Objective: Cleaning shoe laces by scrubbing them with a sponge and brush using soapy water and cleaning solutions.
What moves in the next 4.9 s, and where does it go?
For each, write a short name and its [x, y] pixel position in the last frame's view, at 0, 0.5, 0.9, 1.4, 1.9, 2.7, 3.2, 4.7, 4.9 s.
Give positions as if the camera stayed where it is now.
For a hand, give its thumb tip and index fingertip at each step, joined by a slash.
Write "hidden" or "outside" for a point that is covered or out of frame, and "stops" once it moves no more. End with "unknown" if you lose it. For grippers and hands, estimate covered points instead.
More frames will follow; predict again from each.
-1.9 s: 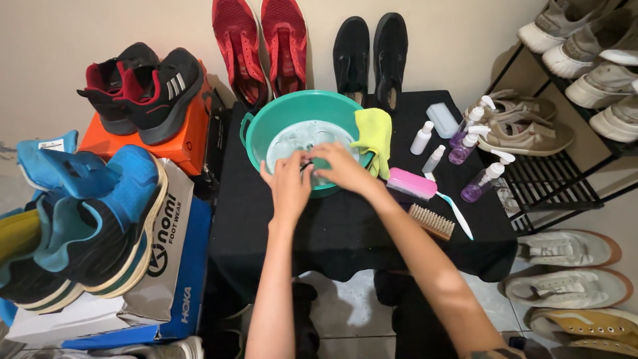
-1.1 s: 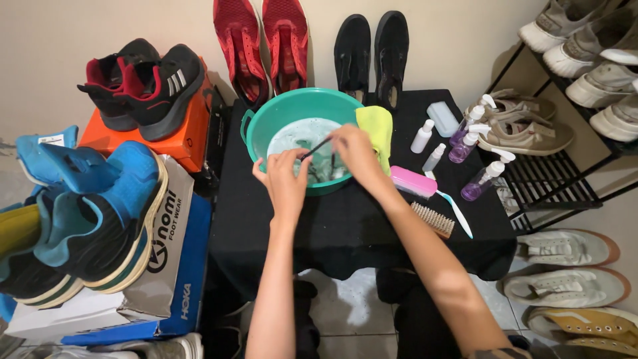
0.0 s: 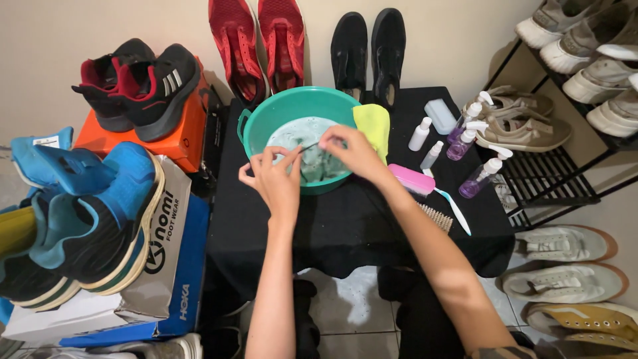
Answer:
black shoelace: [310, 148] [305, 153] [325, 142] [342, 127] [353, 122] [371, 116] [347, 124] [321, 151] [325, 141]
left hand: [300, 156]/[301, 152] [304, 157]/[304, 153] [312, 155]/[315, 155] [297, 159]/[297, 157] [276, 164]/[272, 164] [312, 156]/[302, 140] [292, 159]/[295, 146] [311, 160]/[311, 149] [299, 159]/[298, 156]
right hand: [319, 147]/[317, 143] [316, 168]/[309, 136] [332, 139]/[326, 136] [383, 110]/[374, 101] [422, 95]/[414, 88] [379, 112]/[370, 104] [400, 95]/[387, 93] [332, 151]/[325, 152] [350, 131]/[342, 129]

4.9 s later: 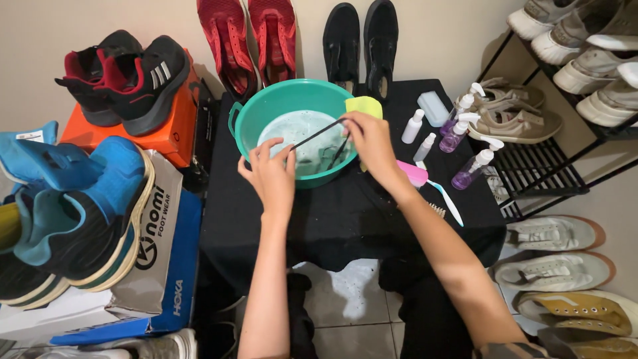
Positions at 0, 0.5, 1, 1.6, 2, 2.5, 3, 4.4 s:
black shoelace: [319, 133] [311, 157] [314, 149] [326, 127] [371, 136] [330, 138] [333, 122] [327, 136]
left hand: [293, 151]/[292, 148] [280, 150]/[286, 161] [317, 150]/[316, 161] [296, 153]/[289, 158] [283, 151]/[279, 156] [328, 154]/[330, 151] [309, 153]/[311, 146] [303, 143]/[306, 133]
right hand: [344, 122]/[336, 120] [341, 136]/[343, 112] [319, 160]/[312, 146] [364, 107]/[359, 110] [388, 98]/[381, 101] [342, 123]/[336, 122] [367, 106]/[359, 102] [350, 143]/[346, 139]

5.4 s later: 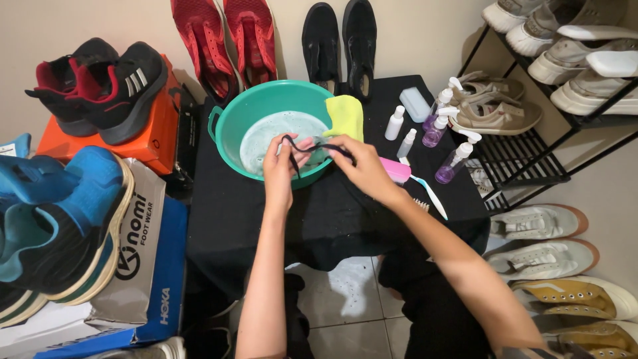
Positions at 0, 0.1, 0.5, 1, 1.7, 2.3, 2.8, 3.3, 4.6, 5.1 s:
black shoelace: [315, 147] [307, 148] [291, 157] [282, 165] [323, 169] [330, 156] [330, 156] [334, 161] [343, 153] [330, 152]
left hand: [285, 141]/[295, 134] [278, 140]/[289, 136] [251, 149]/[257, 145] [228, 150]/[237, 143] [325, 151]/[336, 149] [326, 153]/[339, 159] [329, 154]/[338, 158] [330, 159]/[333, 164] [348, 152]/[348, 151] [320, 141]/[331, 145]
right hand: [328, 152]/[323, 144] [331, 159]/[326, 153] [329, 174]/[332, 173] [337, 168]/[339, 168] [330, 158]/[325, 152] [339, 144]/[336, 138] [336, 148]/[334, 139] [340, 147]/[337, 140] [346, 146]/[344, 138] [348, 149]/[344, 145]

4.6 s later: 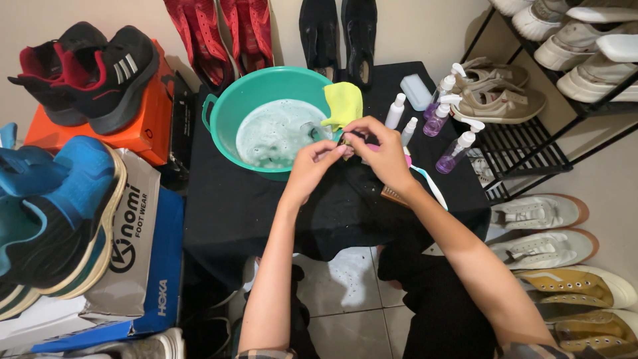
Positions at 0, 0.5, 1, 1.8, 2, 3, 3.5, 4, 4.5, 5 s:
black shoelace: [342, 143] [328, 142] [314, 146] [306, 146] [306, 146] [327, 147] [328, 161] [333, 166] [334, 163] [336, 161]
left hand: [347, 142]/[347, 141] [318, 131]/[330, 135] [293, 128]/[301, 138] [285, 129]/[293, 141] [287, 130]/[296, 141] [321, 141]/[322, 153] [336, 144]/[341, 152] [334, 148]/[347, 153] [335, 151]/[341, 156] [338, 152]/[342, 161]
right hand: [344, 136]/[343, 128] [347, 138]/[343, 135] [332, 171]/[331, 167] [337, 157]/[334, 156] [328, 169]/[317, 152] [343, 139]/[344, 131] [335, 156]/[330, 145] [334, 153]/[339, 153] [339, 148]/[346, 155] [341, 146]/[345, 154]

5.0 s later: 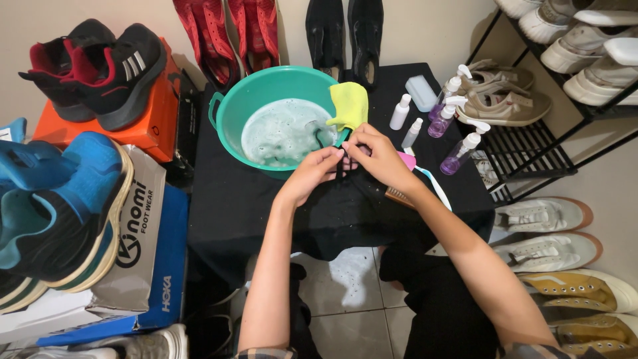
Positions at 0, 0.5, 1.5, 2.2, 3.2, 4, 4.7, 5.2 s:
black shoelace: [341, 161] [330, 152] [311, 150] [299, 148] [327, 156] [335, 156] [320, 151] [304, 144]
left hand: [342, 151]/[347, 161] [330, 135]/[338, 141] [293, 132]/[296, 145] [272, 130]/[275, 142] [323, 141]/[328, 149] [333, 144]/[342, 152] [310, 131]/[325, 136] [284, 126]/[295, 134]
right hand: [346, 146]/[349, 154] [341, 150]/[343, 145] [334, 168]/[328, 167] [339, 161]/[337, 159] [332, 162]/[331, 157] [337, 152]/[337, 146] [341, 146]/[341, 147] [338, 155]/[337, 146]

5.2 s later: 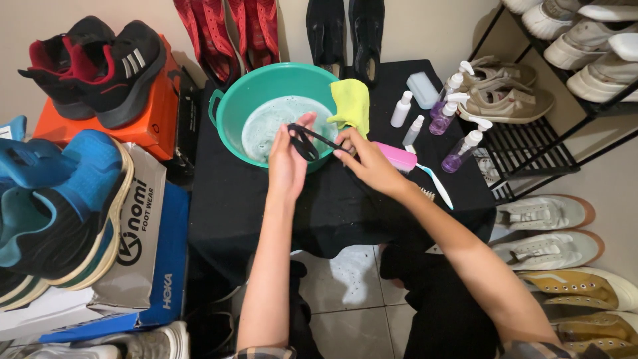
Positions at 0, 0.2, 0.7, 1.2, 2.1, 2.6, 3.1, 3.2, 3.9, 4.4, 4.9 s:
black shoelace: [305, 142] [298, 142] [293, 143] [306, 142] [295, 141] [283, 141] [285, 141] [286, 140] [322, 147] [324, 150] [270, 138]
left hand: [284, 124]/[295, 132] [275, 125]/[285, 136] [272, 126]/[280, 131] [287, 128]/[295, 135] [272, 125]/[279, 136] [254, 130]/[263, 138] [264, 123]/[275, 123] [265, 122]/[278, 121] [317, 133]/[328, 140] [319, 134]/[329, 147] [236, 125]/[251, 118]
right hand: [338, 153]/[338, 144] [338, 155]/[335, 148] [335, 160]/[330, 154] [337, 161]/[320, 158] [340, 151]/[332, 148] [341, 150]/[331, 145] [333, 150]/[333, 155] [334, 147]/[334, 152] [333, 138]/[330, 141] [330, 140]/[334, 133] [333, 144]/[327, 140]

